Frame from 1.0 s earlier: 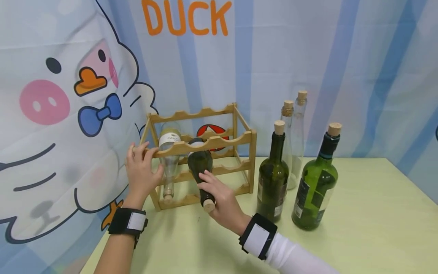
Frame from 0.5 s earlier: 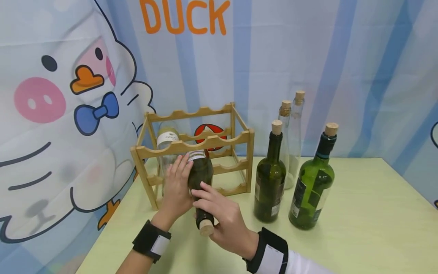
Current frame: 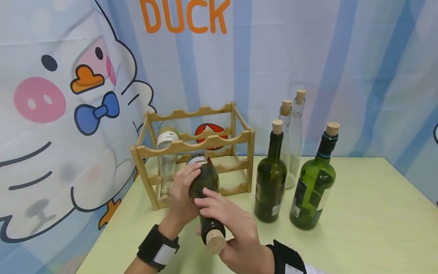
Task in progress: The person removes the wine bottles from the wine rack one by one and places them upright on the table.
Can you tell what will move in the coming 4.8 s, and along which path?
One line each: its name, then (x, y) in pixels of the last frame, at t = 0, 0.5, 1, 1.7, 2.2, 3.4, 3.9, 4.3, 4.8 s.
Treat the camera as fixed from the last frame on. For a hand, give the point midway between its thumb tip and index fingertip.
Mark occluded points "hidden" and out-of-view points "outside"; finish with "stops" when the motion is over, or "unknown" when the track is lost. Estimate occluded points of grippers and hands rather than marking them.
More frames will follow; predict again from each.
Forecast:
dark green corked wine bottle with sloping shoulders: (206, 188) (235, 186) (241, 178) (244, 174) stops
left hand: (207, 177) (239, 182) (242, 172) (245, 166) (244, 167) (150, 145) stops
right hand: (200, 212) (226, 158) (237, 140) (243, 134) (243, 135) (242, 137) (243, 138) (242, 137) (186, 169)

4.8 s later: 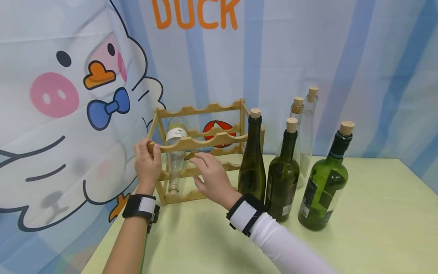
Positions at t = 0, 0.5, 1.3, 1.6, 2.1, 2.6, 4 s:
clear corked wine bottle with white label: (176, 151) (176, 151) (177, 159) (175, 165) (176, 181) (188, 199) hidden
left hand: (158, 142) (158, 143) (158, 142) (159, 144) (173, 172) (191, 182) unknown
right hand: (194, 166) (178, 177) (172, 185) (170, 192) (171, 212) (179, 218) unknown

